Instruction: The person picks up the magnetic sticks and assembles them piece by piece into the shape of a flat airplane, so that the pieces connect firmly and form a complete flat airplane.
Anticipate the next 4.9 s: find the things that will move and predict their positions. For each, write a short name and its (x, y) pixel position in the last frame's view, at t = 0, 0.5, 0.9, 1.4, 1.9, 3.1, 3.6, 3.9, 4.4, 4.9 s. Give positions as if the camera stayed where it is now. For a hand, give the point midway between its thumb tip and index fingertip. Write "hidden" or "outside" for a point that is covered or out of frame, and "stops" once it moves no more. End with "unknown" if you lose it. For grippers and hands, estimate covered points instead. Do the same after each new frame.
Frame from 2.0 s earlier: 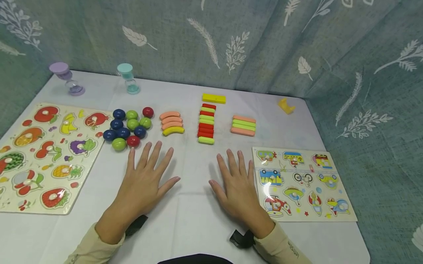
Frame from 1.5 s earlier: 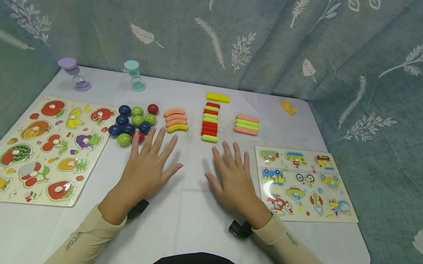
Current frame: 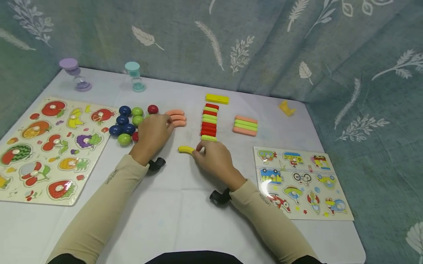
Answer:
yellow curved magnetic stick: (188, 150) (205, 159) (205, 158) (203, 160) (198, 165) (176, 154) stops
pink curved magnetic stick: (178, 123) (180, 150) (178, 151) (183, 165) (179, 180) (171, 179) (170, 180) (169, 176) stops
short light green magnetic stick: (208, 138) (208, 138) (208, 138) (208, 138) (208, 138) (208, 138) (209, 139) (207, 141) (199, 149) (192, 154)
left hand: (166, 124) (166, 154) (173, 153) (179, 162) (184, 164) (175, 154) (177, 155) (174, 152) stops
right hand: (188, 152) (206, 163) (203, 161) (201, 163) (196, 167) (205, 143) (208, 141) (205, 145) (197, 150) (191, 155)

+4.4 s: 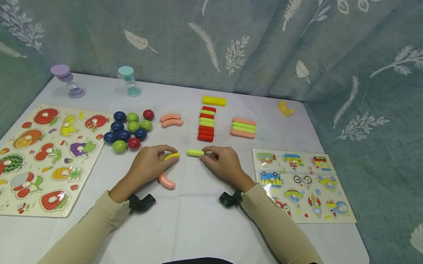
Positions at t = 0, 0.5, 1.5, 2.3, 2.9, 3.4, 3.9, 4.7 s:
yellow curved magnetic stick: (171, 155) (172, 157) (177, 163) (173, 159) (172, 161) (162, 161) (154, 165) (155, 165)
pink curved magnetic stick: (165, 182) (165, 183) (166, 188) (163, 185) (170, 189) (149, 189) (142, 195) (142, 194)
short light green magnetic stick: (196, 153) (189, 159) (189, 156) (190, 160) (187, 159) (177, 164) (169, 167) (170, 167)
left hand: (170, 156) (171, 157) (178, 163) (172, 159) (173, 160) (163, 163) (154, 167) (155, 168)
right hand: (194, 153) (188, 159) (183, 160) (184, 162) (185, 159) (181, 166) (170, 152) (140, 128)

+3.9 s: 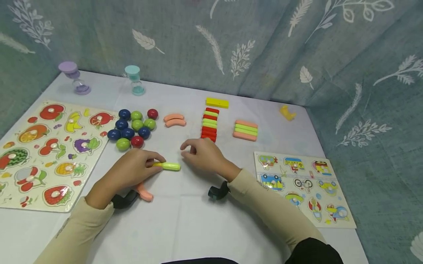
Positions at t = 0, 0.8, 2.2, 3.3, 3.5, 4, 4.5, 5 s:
yellow curved magnetic stick: (157, 164) (158, 164) (163, 165) (183, 162) (179, 161) (191, 154) (194, 153) (193, 152)
pink curved magnetic stick: (144, 194) (144, 193) (147, 193) (161, 183) (160, 180) (164, 171) (169, 160) (174, 149)
short light green magnetic stick: (172, 166) (173, 167) (178, 168) (193, 169) stops
green magnetic ball: (150, 124) (150, 126) (195, 172) (205, 178) (205, 178) (200, 185) (196, 185) (192, 185)
left hand: (157, 166) (158, 167) (163, 167) (179, 165) (172, 163) (179, 153) (179, 156) (185, 186)
right hand: (174, 151) (144, 127) (188, 173) (198, 179) (200, 178) (196, 185) (195, 185) (192, 185)

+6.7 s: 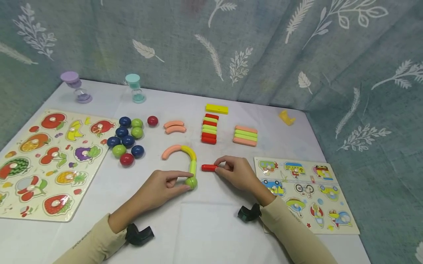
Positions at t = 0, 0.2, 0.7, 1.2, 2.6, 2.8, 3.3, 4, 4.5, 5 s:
short red magnetic stick: (209, 168) (208, 176) (208, 181) (205, 187) stops
red magnetic ball: (153, 121) (153, 121) (153, 121) (153, 121) (153, 121) (153, 121) (153, 121) (155, 123) (206, 153) (221, 182)
right hand: (208, 167) (206, 174) (205, 182) (202, 187) (177, 132) (165, 124) (147, 120) (149, 125) (199, 153) (215, 183)

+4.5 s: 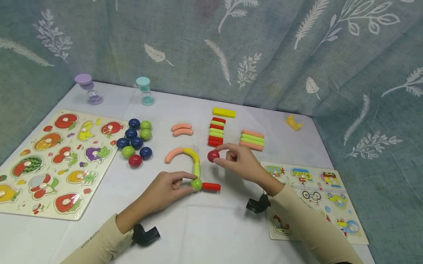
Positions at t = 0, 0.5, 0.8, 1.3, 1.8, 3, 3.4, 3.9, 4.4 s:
red magnetic ball: (213, 156) (228, 186) (227, 188) (227, 185) (226, 185) (226, 190) stops
pink curved magnetic stick: (182, 131) (182, 131) (182, 131) (182, 131) (182, 131) (182, 131) (192, 143) (228, 162) (233, 180)
right hand: (206, 156) (222, 186) (219, 188) (219, 185) (220, 185) (183, 133) (194, 145) (228, 168) (232, 179)

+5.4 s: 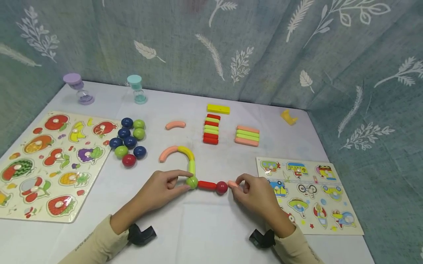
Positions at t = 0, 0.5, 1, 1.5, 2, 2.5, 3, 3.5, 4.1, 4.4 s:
yellow curved magnetic stick: (188, 151) (188, 151) (188, 151) (184, 153) (172, 164) (175, 162) (186, 153) stops
pink curved magnetic stick: (167, 152) (167, 152) (167, 152) (164, 154) (152, 170) (155, 168) (166, 155) stops
short light green magnetic stick: (192, 167) (192, 167) (192, 167) (191, 167) (185, 183) (188, 176) (191, 168) stops
green magnetic ball: (192, 183) (192, 182) (192, 183) (193, 182) (190, 193) (189, 192) (189, 183) stops
pink curved magnetic stick: (234, 186) (235, 200) (234, 191) (235, 186) (232, 186) (231, 186) (231, 192) (232, 196) stops
left hand: (184, 182) (184, 182) (183, 181) (184, 181) (183, 191) (183, 192) (183, 182) stops
right hand: (225, 186) (226, 189) (222, 189) (222, 182) (218, 182) (218, 183) (219, 189) (219, 188) (216, 183) (217, 184)

